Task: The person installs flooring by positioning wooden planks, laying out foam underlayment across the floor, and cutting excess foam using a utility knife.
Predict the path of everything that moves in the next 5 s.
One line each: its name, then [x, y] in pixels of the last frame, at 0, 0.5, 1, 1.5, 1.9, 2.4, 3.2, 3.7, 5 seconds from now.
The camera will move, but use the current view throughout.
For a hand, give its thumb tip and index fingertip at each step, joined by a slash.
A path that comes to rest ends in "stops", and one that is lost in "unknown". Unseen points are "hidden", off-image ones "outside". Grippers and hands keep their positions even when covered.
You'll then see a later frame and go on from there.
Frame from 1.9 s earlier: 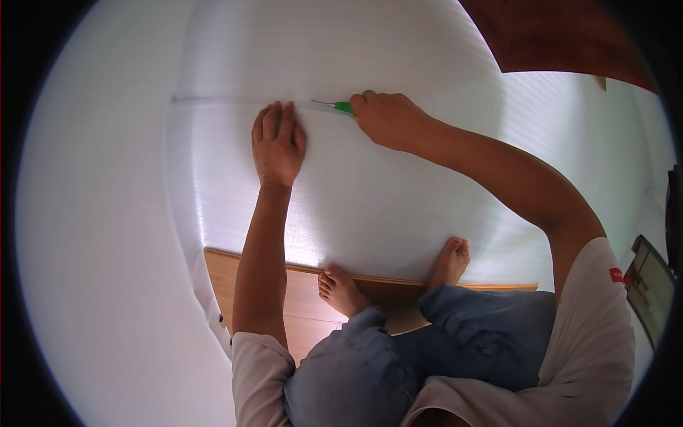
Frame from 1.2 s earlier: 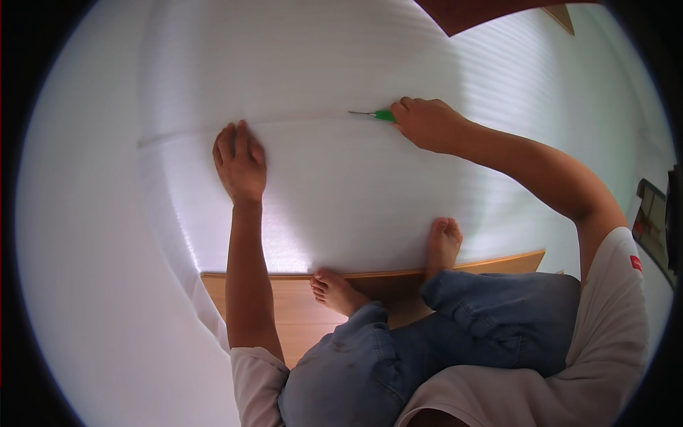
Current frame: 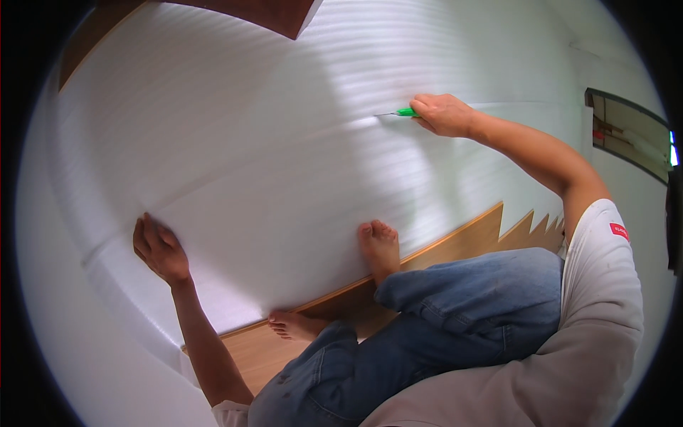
green utility knife: [406, 112] [450, 105] [418, 82] [349, 128] [370, 164] [434, 102] [477, 171] [487, 179] [492, 159]
large foil-backed white foam sheet: [309, 219] [309, 219] [291, 224] [284, 236] [291, 244] [301, 246] [351, 197] [338, 219] [314, 208]
white foam offcut strip: hidden hidden hidden [213, 208] [215, 216] [222, 185] [251, 205] stops
left hand: [158, 226]/[146, 213] [162, 224]/[147, 212] [172, 244]/[168, 244] [202, 256]/[191, 263] [183, 255]/[168, 266] [310, 284]/[308, 283] [280, 256]/[277, 250] [264, 310]/[239, 310] [168, 325]/[148, 336]
right hand: [415, 118]/[420, 111] [459, 110]/[462, 105] [417, 91]/[419, 83] [348, 133]/[352, 124] [370, 172]/[364, 161] [427, 107]/[426, 98] [477, 175]/[477, 156] [489, 181]/[481, 161] [489, 161]/[489, 154]

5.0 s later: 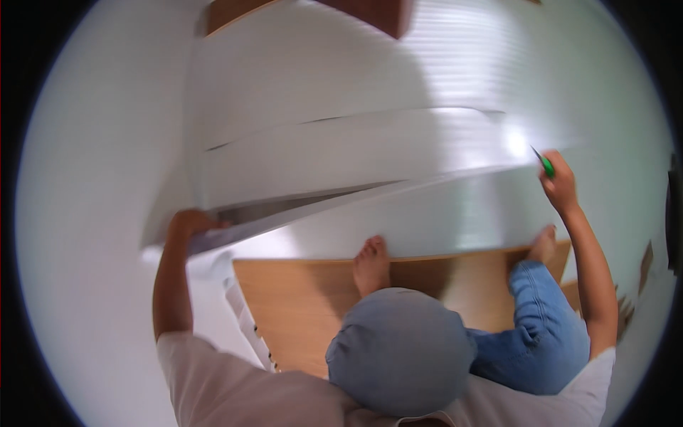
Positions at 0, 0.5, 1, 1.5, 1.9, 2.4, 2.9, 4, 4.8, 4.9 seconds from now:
green utility knife: [546, 165] [527, 137] [526, 143] [499, 132] [499, 136] [521, 142] [548, 145] [574, 156] [600, 172] [598, 169]
large foil-backed white foam sheet: [395, 213] [591, 221] stops
left hand: [225, 228]/[201, 232] [396, 204]/[412, 179] [426, 157]/[436, 135] [467, 148]/[471, 123] [460, 151]/[468, 127] [466, 148]/[469, 122] [454, 149]/[462, 127] [449, 150]/[452, 128] [490, 139]/[503, 122] [503, 142]/[517, 125]
right hand: [545, 167]/[544, 159] [525, 141]/[525, 129] [528, 146]/[531, 144] [502, 138]/[507, 134] [501, 140]/[508, 138] [522, 146]/[528, 144] [548, 149]/[553, 147] [574, 159]/[577, 157] [598, 174]/[602, 176] [596, 173]/[600, 175]

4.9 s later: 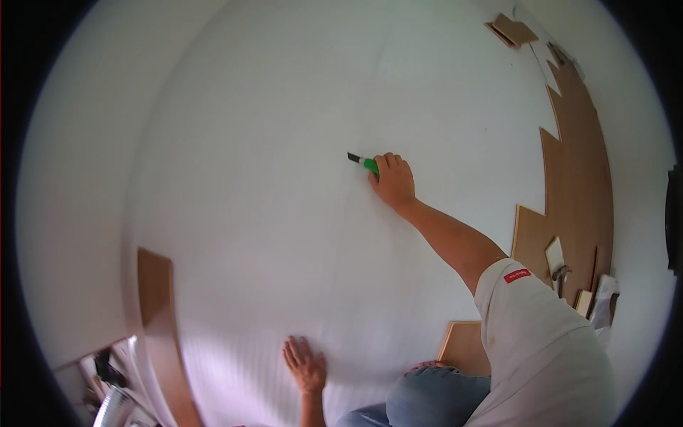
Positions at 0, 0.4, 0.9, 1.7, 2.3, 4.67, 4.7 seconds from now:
green utility knife: [369, 164] [363, 174] [366, 184] [358, 137] [362, 130] [416, 115] [420, 92]
left hand: [318, 359]/[300, 343] [302, 340]/[294, 333] [362, 100]/[368, 80] [367, 95]/[374, 80] [374, 93]/[378, 77] [367, 97]/[375, 80] [369, 96]/[376, 79]
right hand: [375, 172]/[379, 163] [372, 184]/[375, 173] [371, 190]/[374, 178] [351, 136]/[356, 146] [355, 133]/[362, 144] [398, 125]/[409, 126] [407, 99]/[416, 98]

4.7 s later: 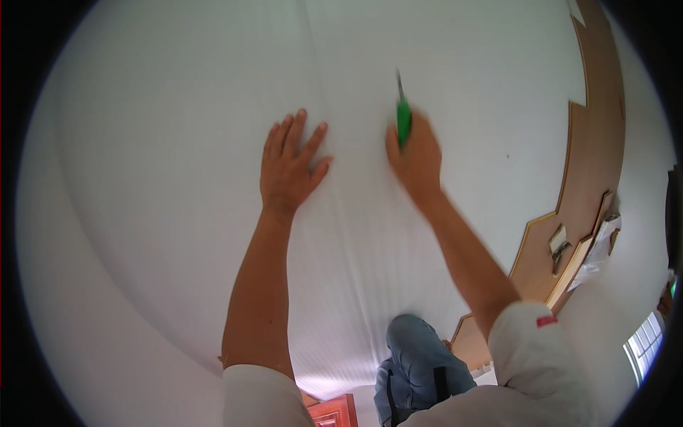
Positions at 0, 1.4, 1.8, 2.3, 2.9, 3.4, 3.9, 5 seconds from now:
green utility knife: [403, 120] [355, 41] [363, 46] outside outside outside outside [324, 136]
left hand: [325, 157]/[324, 126] outside outside outside outside outside outside unknown
right hand: [386, 145]/[399, 133] [362, 50]/[365, 33] [368, 53]/[369, 36] outside outside outside outside [312, 147]/[331, 152]

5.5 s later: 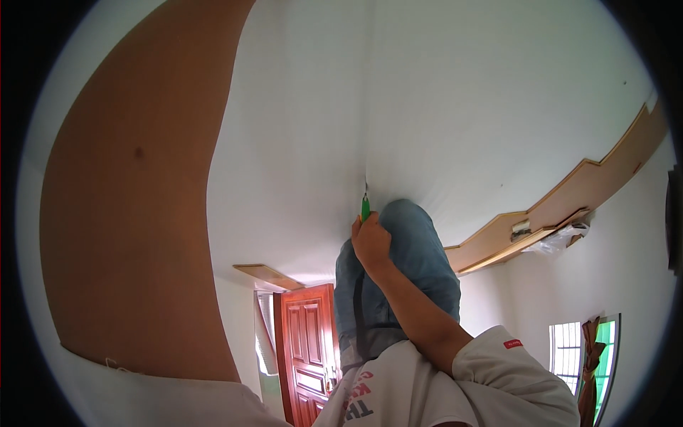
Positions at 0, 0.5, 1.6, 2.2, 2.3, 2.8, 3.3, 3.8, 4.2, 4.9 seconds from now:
green utility knife: [366, 206] [361, 228] hidden hidden hidden hidden hidden hidden hidden hidden
right hand: [355, 218]/[365, 221] [352, 242]/[362, 243] unknown

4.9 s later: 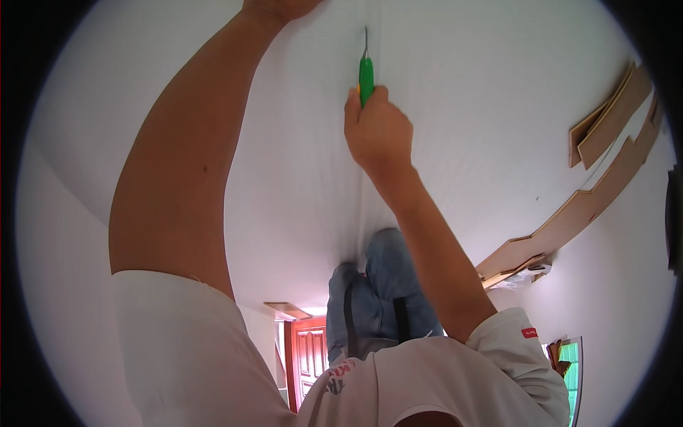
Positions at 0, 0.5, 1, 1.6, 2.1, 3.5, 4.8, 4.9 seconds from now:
green utility knife: [366, 78] [377, 189] [378, 223] [402, 193] hidden outside hidden hidden
right hand: [351, 95]/[366, 109] [367, 197]/[379, 200] [370, 228]/[380, 229] [393, 192]/[401, 190] unknown

